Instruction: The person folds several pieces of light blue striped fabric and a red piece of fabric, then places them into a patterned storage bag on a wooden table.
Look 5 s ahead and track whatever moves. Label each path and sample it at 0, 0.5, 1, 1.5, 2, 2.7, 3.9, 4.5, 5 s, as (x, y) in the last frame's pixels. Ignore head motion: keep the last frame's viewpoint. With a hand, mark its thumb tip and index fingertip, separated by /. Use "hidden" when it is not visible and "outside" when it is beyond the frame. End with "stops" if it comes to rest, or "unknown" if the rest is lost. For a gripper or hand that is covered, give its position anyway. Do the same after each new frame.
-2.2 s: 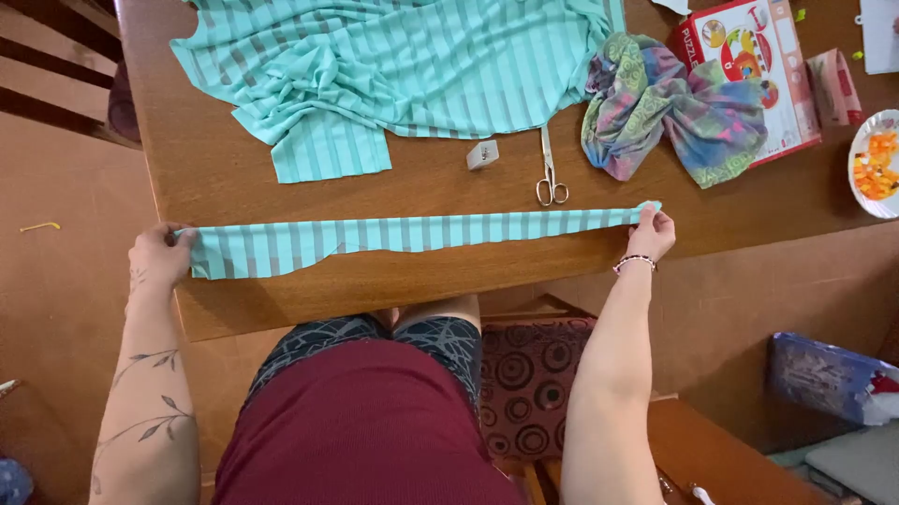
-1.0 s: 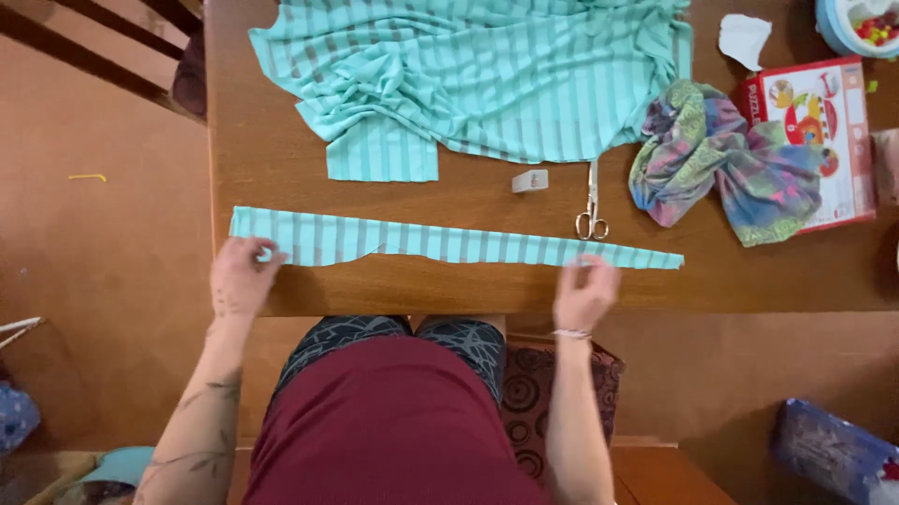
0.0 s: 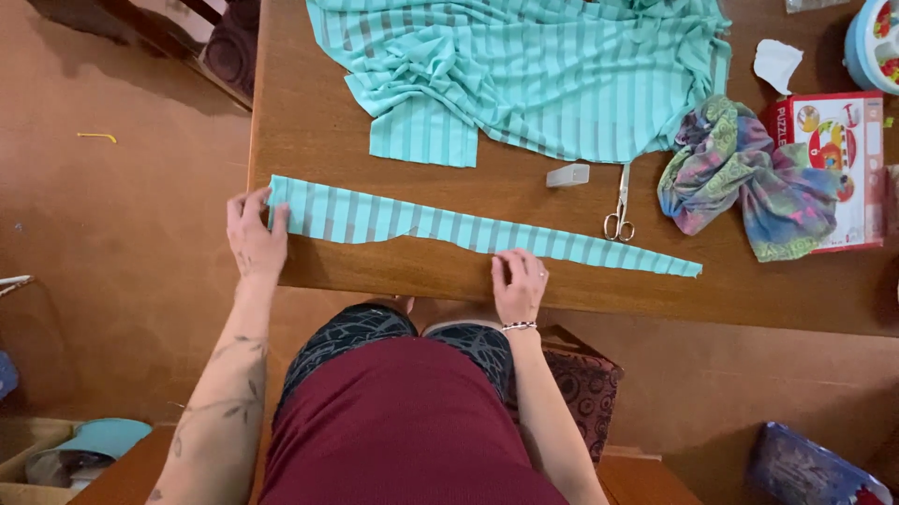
left hand: (283, 207)/(271, 193) (283, 182)/(278, 179) (266, 168)/(265, 162) (278, 187)/(264, 164) (277, 181)/(264, 172) (432, 257)/(433, 224) (356, 213)/(319, 177) (340, 225)/(302, 194) (360, 242)/(321, 207)
right hand: (496, 258)/(498, 257) (512, 241)/(515, 243) (549, 253)/(559, 249) (652, 282)/(656, 286) (685, 262)/(698, 273) (505, 245)/(514, 230) (499, 248)/(537, 220) (545, 260)/(580, 241) (564, 266)/(598, 246)

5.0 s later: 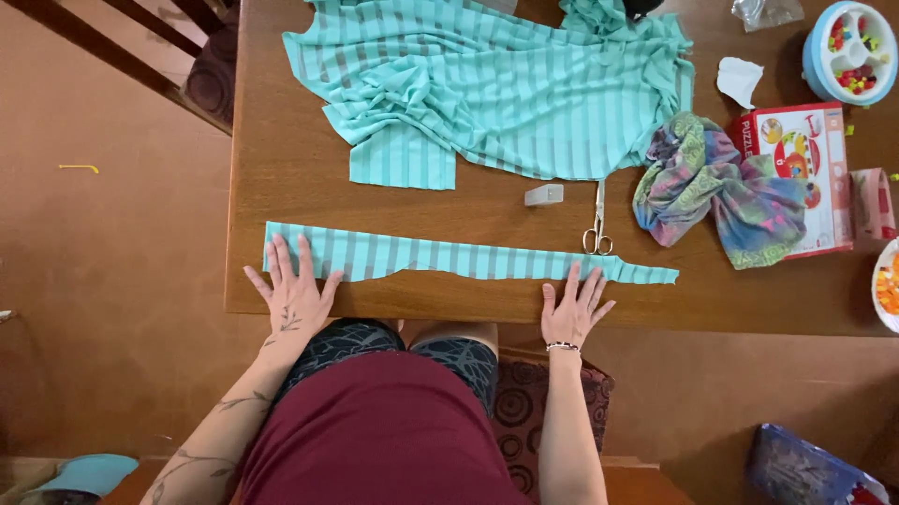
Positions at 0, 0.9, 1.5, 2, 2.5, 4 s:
long light blue striped fabric strip: (464, 260) (465, 262) (465, 262) (462, 260) (474, 262) (482, 264)
left hand: (342, 271)/(301, 238) (353, 268)/(326, 233) (349, 271)/(342, 245) (339, 261)/(312, 225) (344, 260)/(309, 222) (331, 259)/(301, 229)
right hand: (545, 284)/(577, 264) (525, 276)/(549, 258) (583, 243)/(597, 246) (649, 286)/(661, 278) (662, 273)/(668, 280) (593, 247)/(602, 247)

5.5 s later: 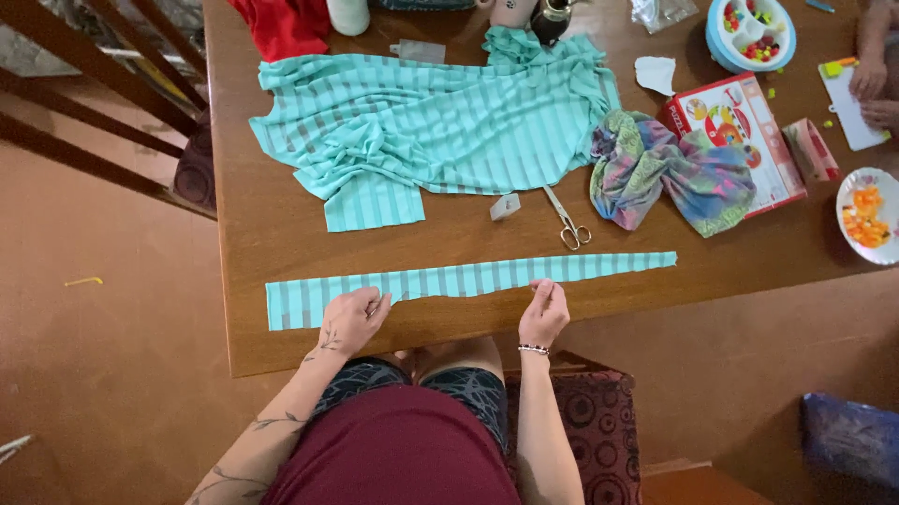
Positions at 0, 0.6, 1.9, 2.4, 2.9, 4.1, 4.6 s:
left hand: (388, 298)/(366, 316) (442, 309)/(446, 301) unknown
right hand: (549, 279)/(533, 287) (564, 320)/(543, 328) outside outside outside (569, 427)/(551, 432) (565, 255)/(570, 256)

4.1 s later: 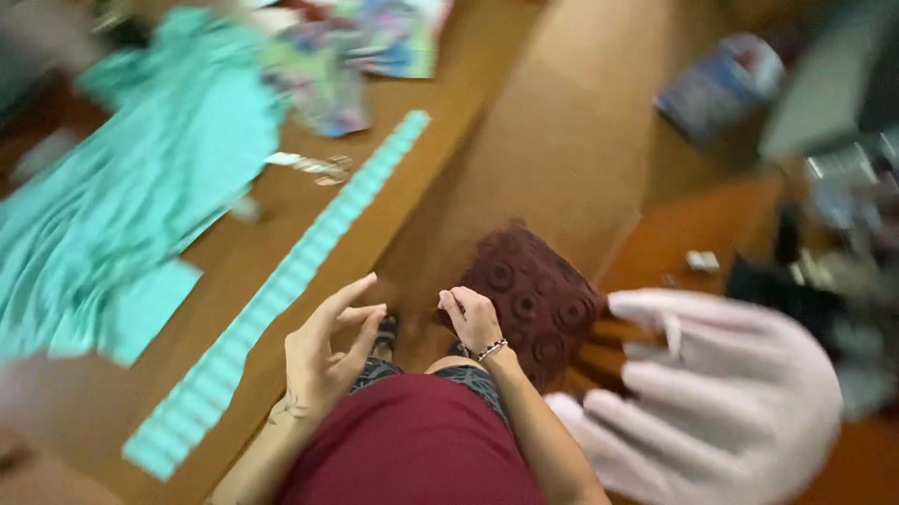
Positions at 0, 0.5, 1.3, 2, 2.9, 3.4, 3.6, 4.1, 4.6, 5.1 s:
long light blue striped fabric strip: (288, 281) (288, 281) (291, 267) (278, 221) (189, 257) (63, 237) (132, 271) (224, 271) (271, 240) (291, 274)
left hand: (377, 319)/(370, 284) (192, 394)/(182, 378) (179, 419)/(156, 438) (229, 234)/(227, 248) (97, 357)/(99, 312) (118, 305)/(118, 312) (85, 324)/(105, 340) (154, 302)/(158, 322) (206, 332)/(208, 330) (185, 398)/(184, 400)
right hand: (446, 295)/(446, 311) (343, 184)/(348, 180) (344, 157)/(341, 155) (272, 256)/(249, 238) (87, 237)/(86, 265) outside (107, 119)/(83, 197) (269, 218)/(259, 214) (339, 116)/(349, 126) (381, 112)/(385, 112)

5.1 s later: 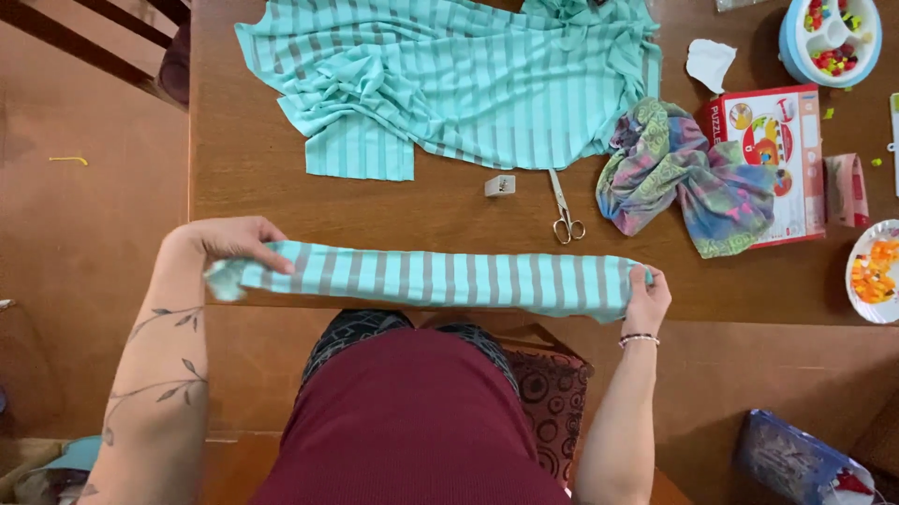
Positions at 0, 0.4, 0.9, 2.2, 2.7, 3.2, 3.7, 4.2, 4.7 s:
long light blue striped fabric strip: (442, 278) (426, 257) (411, 257) (410, 255) (413, 253) (420, 252) stops
left hand: (291, 277)/(287, 270) (225, 235)/(228, 233) (194, 215)/(186, 232) (177, 220)/(167, 209) (284, 218)/(280, 202) (282, 222)/(283, 218) (278, 231)/(280, 229) (269, 235)/(283, 230) (366, 237)/(363, 232)
right hand: (637, 265)/(639, 267) (611, 260)/(619, 256) (562, 276)/(573, 271) (618, 268)/(625, 258) (612, 248)/(618, 234) (621, 260)/(618, 257) (619, 277)/(615, 274) (630, 291)/(612, 274) (605, 267)/(607, 255)

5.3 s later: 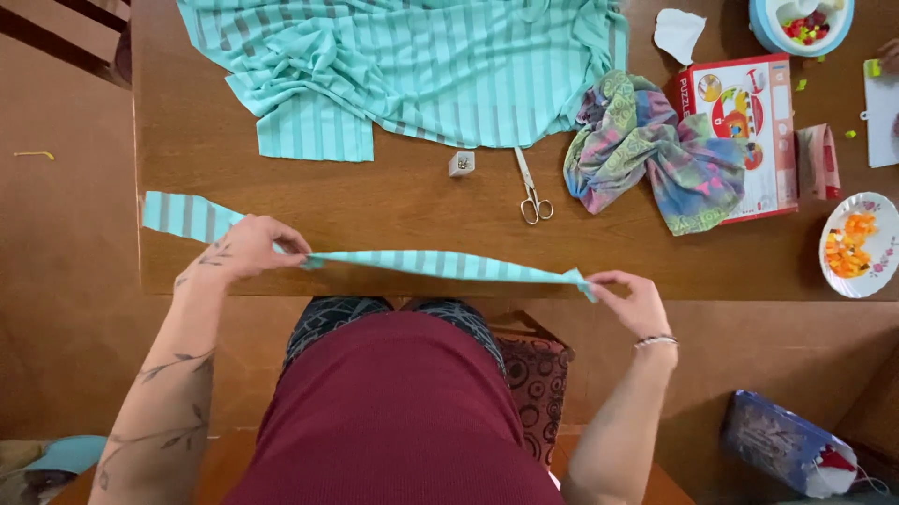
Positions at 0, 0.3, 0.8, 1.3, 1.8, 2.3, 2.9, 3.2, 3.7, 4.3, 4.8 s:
long light blue striped fabric strip: (400, 261) (393, 258) (389, 244) (390, 244) (393, 244) (358, 216) (303, 212) (190, 122) (114, 112) (47, 205) (151, 207)
left hand: (303, 260)/(307, 253) (315, 241)/(317, 237) (332, 226)/(329, 222) (335, 223)/(337, 217) (349, 223)/(352, 224) (304, 163)/(281, 136) (267, 175)/(269, 179) (129, 81)/(134, 87) outside outside (168, 193)/(230, 192)
right hand: (592, 290)/(587, 284) (581, 260)/(578, 255) (574, 243)/(575, 237) (579, 244)/(581, 234) (495, 235)/(496, 221) (391, 220)/(375, 210) (306, 161)/(318, 149) (269, 96)/outside (201, 103)/(175, 15) (98, 157)/(98, 161) (115, 170)/(174, 122)

